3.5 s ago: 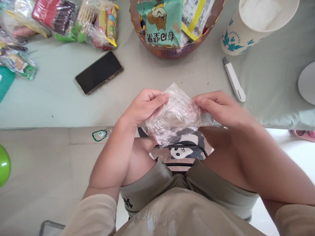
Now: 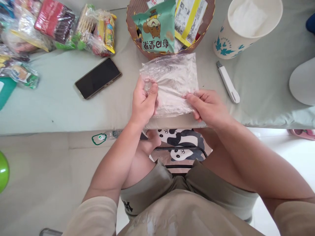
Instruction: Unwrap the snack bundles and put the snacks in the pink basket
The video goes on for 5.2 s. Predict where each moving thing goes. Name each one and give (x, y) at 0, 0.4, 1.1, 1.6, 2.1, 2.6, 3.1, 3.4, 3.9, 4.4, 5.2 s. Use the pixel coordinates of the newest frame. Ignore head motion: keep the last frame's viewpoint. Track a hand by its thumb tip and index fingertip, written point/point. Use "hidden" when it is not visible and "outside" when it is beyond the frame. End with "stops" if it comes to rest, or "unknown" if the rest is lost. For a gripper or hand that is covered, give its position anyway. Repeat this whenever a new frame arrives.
crumpled clear plastic wrap: (172, 85) (179, 93) (176, 98) (182, 115) (183, 106) (183, 104) (182, 109) (180, 108) (180, 108) (178, 98) (180, 108)
left hand: (159, 79)/(156, 81) (166, 88)/(161, 87) (170, 104)/(163, 88) (169, 100)/(167, 93) (180, 100)/(171, 94) (177, 111)/(172, 98) (173, 109)/(168, 108) (165, 105)/(156, 104) (163, 97)/(155, 98) (179, 100)/(173, 100) (171, 99)/(173, 106)
right hand: (183, 94)/(184, 102) (188, 94)/(186, 91) (186, 111)/(187, 98) (179, 117)/(187, 120) (183, 106)/(185, 110) (182, 105)/(186, 110) (182, 108)/(189, 114) (182, 109)/(186, 114) (181, 109)/(187, 114) (177, 106)/(179, 106) (185, 102)/(188, 105)

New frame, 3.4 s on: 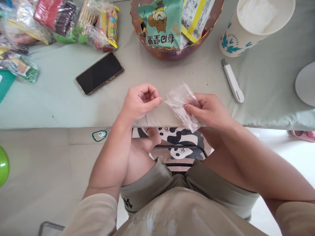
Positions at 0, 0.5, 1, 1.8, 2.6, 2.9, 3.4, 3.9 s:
crumpled clear plastic wrap: (183, 106) (183, 106) (181, 96) (184, 106) outside (253, 15) hidden hidden
left hand: (169, 102)/(159, 101) (167, 94)/(158, 95) (183, 97)/(176, 98) (175, 96)/(177, 104) (200, 90)/(194, 74) (210, 92)/(206, 77) (203, 91)/(198, 79) (110, 60)/(127, 72)
right hand: (185, 107)/(189, 112) (184, 107)/(190, 112) (180, 104)/(182, 103) (189, 100)/(192, 103) outside (255, 19)/(255, 4) unknown

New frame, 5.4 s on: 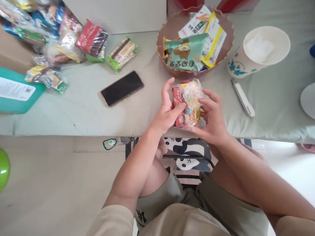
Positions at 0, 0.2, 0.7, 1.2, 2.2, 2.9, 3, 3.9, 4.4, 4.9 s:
bundle of red and yellow snack bars: (187, 105) (192, 103) (197, 100) (184, 98) hidden (167, 93) (175, 100) (198, 124) (190, 101) (189, 104)
clear plastic wrap sheet: (191, 95) (196, 96) (199, 94) (185, 90) hidden (160, 83) (173, 86) (212, 100) (186, 78) (179, 86)
white utility knife: (243, 98) (243, 98) (243, 98) (239, 95) (202, 112) (226, 98) (225, 98) (234, 99) (242, 100) (242, 100)
left hand: (187, 103)/(177, 78) (195, 105)/(200, 91) (205, 119)/(203, 100) (193, 106)/(191, 98) unknown

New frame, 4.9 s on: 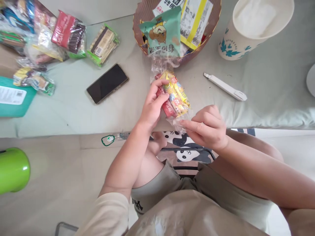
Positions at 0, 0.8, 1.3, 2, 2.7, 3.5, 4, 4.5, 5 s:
bundle of red and yellow snack bars: (172, 96) (190, 106) (193, 96) (182, 93) (182, 98) (180, 101) (180, 102) (180, 102) (178, 98)
clear plastic wrap sheet: (165, 77) (194, 80) (199, 71) (191, 83) (193, 94) (186, 97) (173, 99) (179, 100) (180, 97)
left hand: (169, 93)/(168, 84) (190, 109)/(184, 81) (188, 103)/(178, 105) (200, 125)/(207, 123) (171, 103)/(166, 110) (164, 94)/(169, 89) (142, 93)/(142, 82) (154, 108)/(158, 100) (159, 102)/(169, 90)
right hand: (187, 123)/(179, 125) (194, 100)/(189, 96) (197, 95)/(194, 87) (195, 99)/(202, 77) (207, 93)/(209, 82) (190, 105)/(182, 99) (203, 118)/(188, 98) (193, 106)/(190, 93) (166, 115)/(164, 104)

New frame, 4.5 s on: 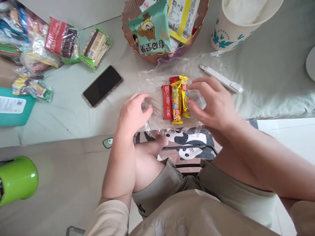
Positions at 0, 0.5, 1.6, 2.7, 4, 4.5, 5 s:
bundle of red and yellow snack bars: (176, 100) (173, 95) (181, 95) (209, 89) hidden (141, 20) outside
left hand: (149, 107)/(153, 99) (155, 100)/(164, 87) (172, 111)/(170, 96) (175, 111)/(178, 93) (175, 113)/(179, 97) (175, 113)/(179, 96) (174, 113)/(177, 95)
right hand: (188, 101)/(184, 89) (162, 113)/(160, 102) (180, 110)/(174, 83) (203, 99)/(211, 63) unknown

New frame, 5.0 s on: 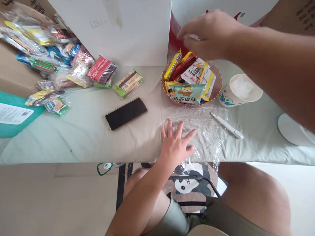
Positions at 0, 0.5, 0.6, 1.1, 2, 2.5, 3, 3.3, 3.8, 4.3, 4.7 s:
left hand: (191, 146)/(194, 131) (191, 144)/(193, 128) (189, 144)/(192, 127) (185, 138)/(185, 124) (166, 167)/(167, 174) (193, 171)/(194, 170) (196, 168)/(195, 173) (201, 176)/(196, 183) (191, 167)/(191, 171) (192, 169)/(193, 178) (196, 173)/(196, 180)
right hand: (196, 43)/(184, 40) (218, 124)/(237, 107) (219, 121)/(233, 105) (215, 152)/(211, 142) (204, 155)/(196, 137) stops

